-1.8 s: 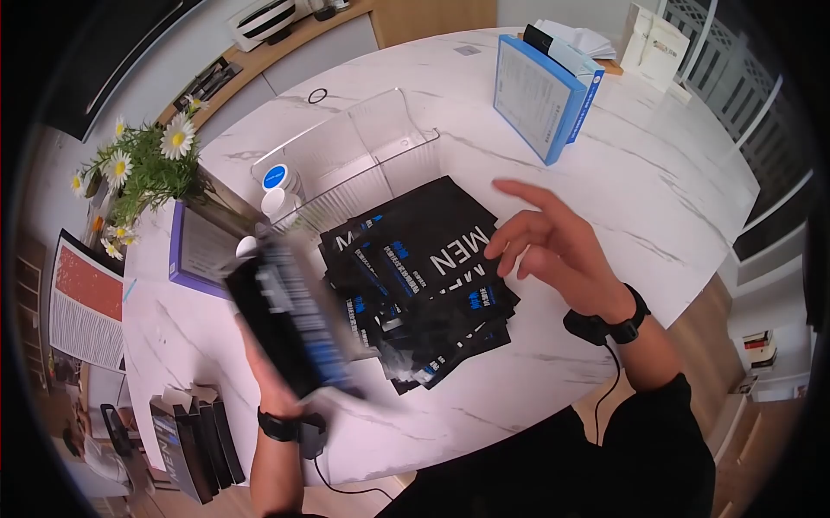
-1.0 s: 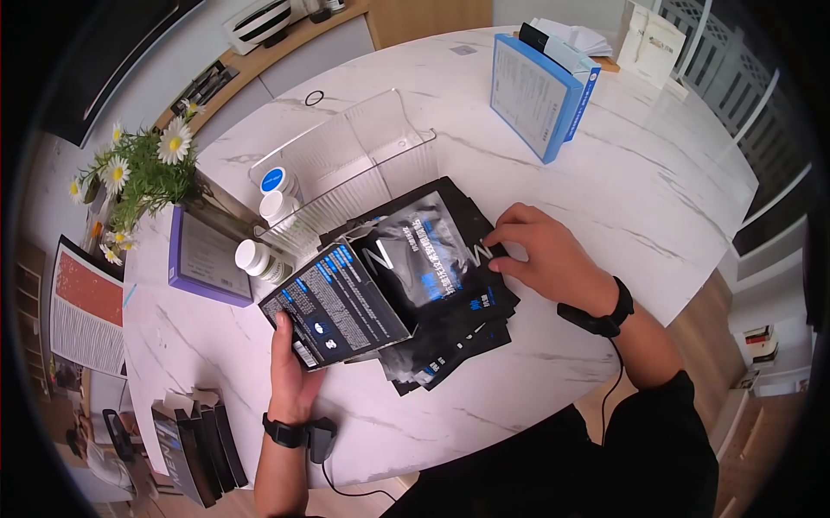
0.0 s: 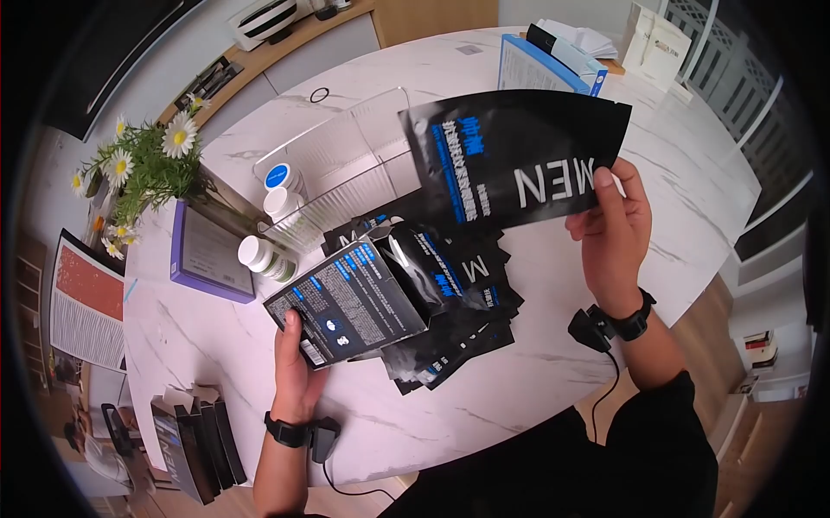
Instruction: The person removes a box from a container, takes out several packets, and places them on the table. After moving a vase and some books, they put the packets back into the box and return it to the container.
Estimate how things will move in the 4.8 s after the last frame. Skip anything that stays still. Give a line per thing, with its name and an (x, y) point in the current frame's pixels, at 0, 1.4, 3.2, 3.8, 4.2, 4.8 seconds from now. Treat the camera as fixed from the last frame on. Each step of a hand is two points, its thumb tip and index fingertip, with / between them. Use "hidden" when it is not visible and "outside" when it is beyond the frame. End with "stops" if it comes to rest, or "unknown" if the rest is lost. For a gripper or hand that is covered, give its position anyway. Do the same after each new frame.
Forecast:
black MEN mask box (first): (345, 303) (343, 309) hidden (311, 280) (313, 281) (336, 310)
black MEN mask packet (first): (516, 158) (448, 310) (476, 268) (477, 241) (483, 235) (482, 248)
right hand: (604, 175)/(591, 161) (494, 250)/(491, 244) (508, 224)/(510, 222) (519, 206)/(514, 198) (517, 217)/(516, 208) (532, 217)/(525, 220)

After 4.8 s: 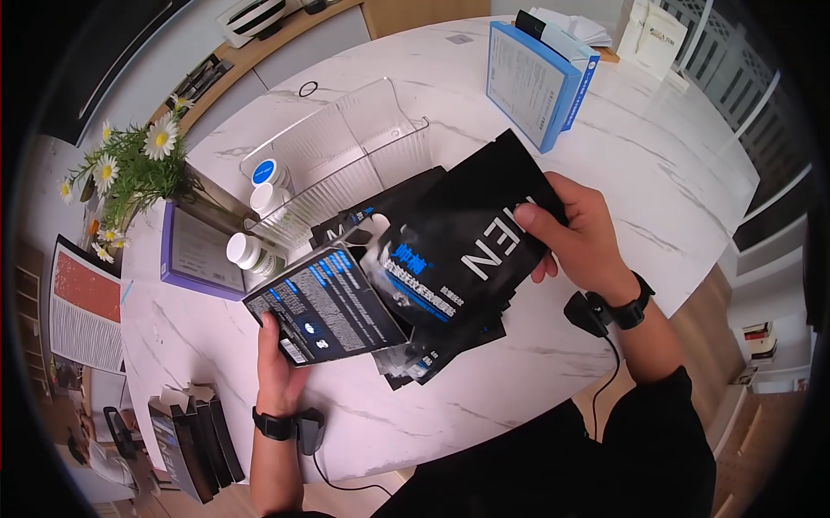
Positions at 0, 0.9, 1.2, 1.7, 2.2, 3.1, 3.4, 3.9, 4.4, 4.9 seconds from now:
black MEN mask box (first): (324, 306) (263, 295) (284, 288) (309, 284) (312, 285) (322, 287) (320, 288) (331, 303) stops
black MEN mask packet (second): (386, 227) (386, 227) (386, 227) (386, 227) (438, 253) (482, 159) (470, 219) (444, 241) (432, 235) (420, 251)
left hand: (260, 314)/(291, 291) (255, 324)/(279, 300) (240, 316)/(273, 293) (256, 307)/(285, 287) (258, 307)/(288, 287) (263, 308)/(293, 285) (269, 308)/(296, 284) (277, 313)/(302, 288) (271, 312)/(296, 290) (270, 317)/(294, 290)
right hand: (518, 206)/(512, 210) (480, 255)/(474, 234) (475, 264)/(471, 214) (478, 285)/(485, 251) (478, 272)/(475, 236) (545, 178)/(537, 158) (537, 199)/(525, 179) (507, 218)/(493, 206) (497, 234)/(480, 221) (474, 276)/(463, 259)

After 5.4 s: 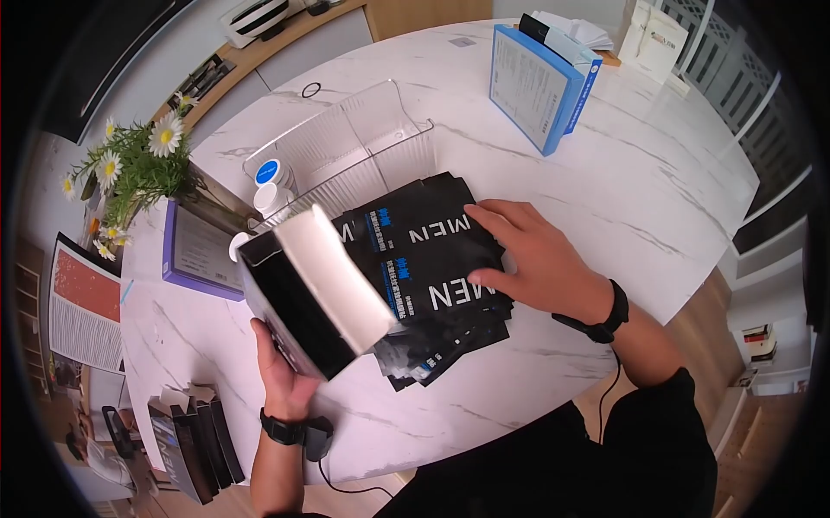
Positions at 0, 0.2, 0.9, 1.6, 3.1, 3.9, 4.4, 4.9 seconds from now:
black MEN mask box (first): (309, 298) (315, 289) (333, 303) (281, 283) (454, 245) (480, 274) (475, 285) (470, 280)
black MEN mask packet (third): (444, 282) (451, 276) (476, 272) hidden hidden hidden hidden hidden
left hand: (251, 319)/(285, 291) (253, 314)/(284, 286) (276, 314)/(297, 291) (237, 311)/(275, 294) (402, 305)/(381, 266) (414, 284)/(413, 231) (402, 312)/(406, 249) (414, 315)/(409, 267)
right hand: (482, 268)/(475, 218) (491, 267)/(481, 227) (523, 221)/(509, 205) (493, 263)/(478, 240) (524, 263)/(555, 160) (530, 277)/(522, 244) (533, 287)/(514, 264) (520, 306)/(517, 271)

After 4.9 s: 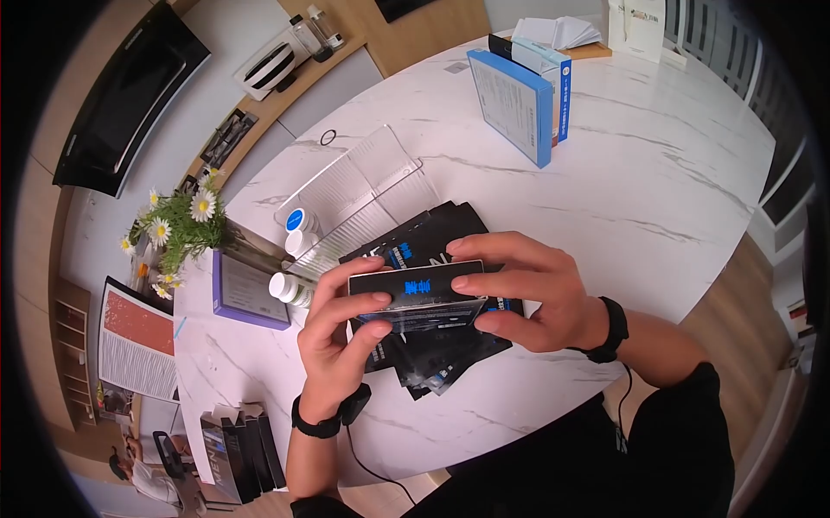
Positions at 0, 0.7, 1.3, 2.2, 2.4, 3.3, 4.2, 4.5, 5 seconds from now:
black MEN mask box (first): (418, 297) (274, 196) (299, 149) (307, 160) (320, 178) (331, 217) stops
black MEN mask box (second): (219, 460) (219, 460) (219, 460) (219, 460) (219, 460) (219, 460) (219, 460) (227, 456) (271, 411)
black MEN mask packet (fourth): (433, 238) (433, 238) (433, 238) (433, 238) (433, 238) (433, 238) (433, 238) (433, 238) (446, 283)
left hand: (392, 327)/(382, 290) (229, 230)/(222, 208) (282, 154)/(268, 144) (290, 163)/(279, 152) (301, 183)/(285, 164) (266, 381)/(230, 335) (220, 465)/(199, 450) (242, 485)/(212, 465) (284, 468)/(228, 406)
right hand: (478, 315)/(460, 286) (485, 282)/(469, 253) (477, 288)/(469, 281) (472, 292)/(471, 288) (470, 299)/(468, 293) (464, 312)/(462, 304) (479, 320)/(467, 281) stops

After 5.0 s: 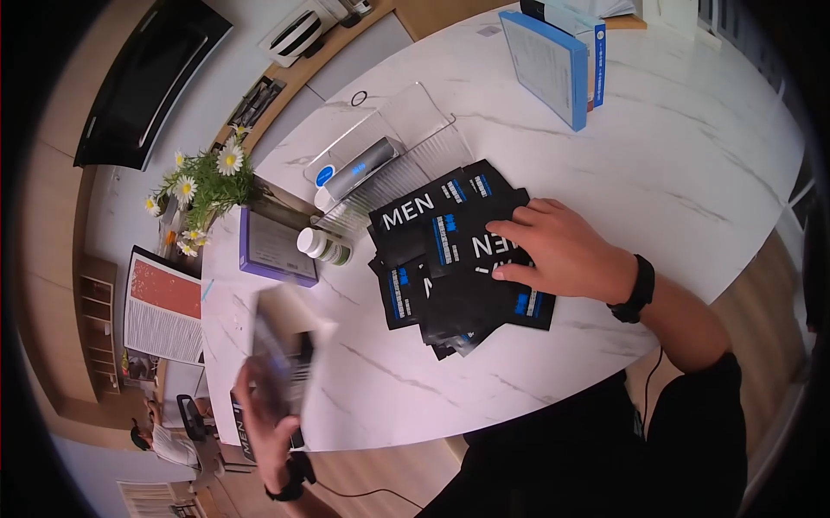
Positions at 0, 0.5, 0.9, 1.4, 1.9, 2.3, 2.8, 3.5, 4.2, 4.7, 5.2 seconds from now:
black MEN mask box (second): (284, 355) (408, 268) (390, 285) (383, 280) (366, 269) (375, 273) (377, 274) (384, 274) (380, 275) (368, 272) (368, 275)
black MEN mask packet (fourth): (477, 238) (496, 234) (488, 237) (494, 216) (507, 179) (491, 209) (492, 201) (501, 193) (494, 198) (483, 220) (490, 217)
left hand: (299, 425)/(248, 361) (399, 333)/(365, 266) (348, 298)/(355, 274) (339, 289)/(357, 277) (323, 289)/(344, 275) (335, 298)/(352, 280) (347, 305)/(355, 279) (358, 307)/(359, 280) (362, 312)/(357, 279) (318, 300)/(340, 279) (319, 302)/(342, 280)
right hand: (509, 275)/(504, 236) (517, 268)/(506, 217) (512, 262)/(502, 218) (518, 228)/(498, 165) (540, 154)/(531, 151) (515, 189)/(505, 191) (527, 172)/(512, 182) (533, 160)/(520, 171) (534, 162)/(519, 166) (526, 188)/(506, 174) (533, 175)/(520, 166)

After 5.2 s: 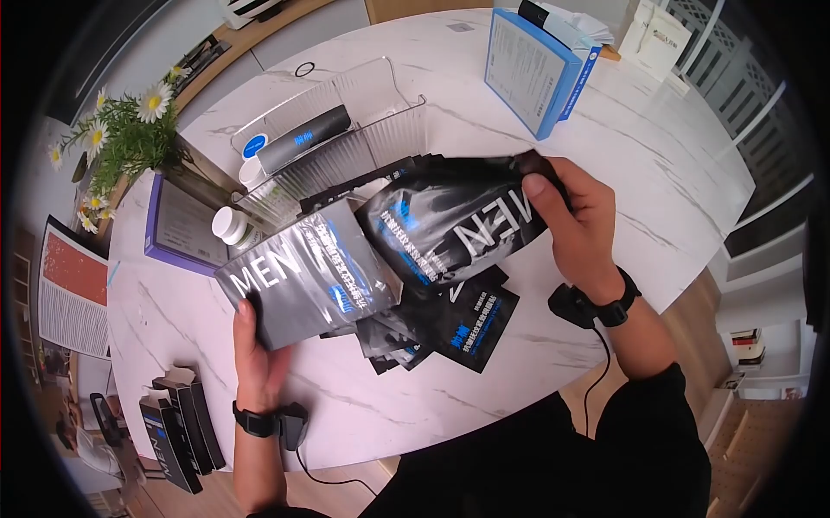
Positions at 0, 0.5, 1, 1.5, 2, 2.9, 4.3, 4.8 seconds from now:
black MEN mask box (second): (307, 275) (312, 279) (294, 261) (311, 269) (305, 265) (348, 299) (313, 270) (311, 269)
black MEN mask packet (fourth): (451, 216) (438, 212) (436, 221) (444, 212) (416, 214) (441, 266) hidden hidden
black MEN mask packet (fifth): (462, 312) (462, 312) (462, 312) (462, 312) (462, 312) (462, 312) (462, 312) (478, 211)
left hand: (237, 303)/(264, 275) (242, 301)/(269, 277) (229, 299)/(253, 272) (254, 302)/(267, 275) (250, 299)/(268, 274) (274, 324)/(294, 286) (244, 297)/(268, 274) (243, 297)/(267, 272)
right hand: (532, 178)/(513, 165) (537, 193)/(518, 172) (512, 190)/(490, 179) (506, 188)/(486, 179) (491, 212)/(466, 197) (459, 280)/(463, 280) (485, 273)/(496, 239) (513, 179)/(514, 177)

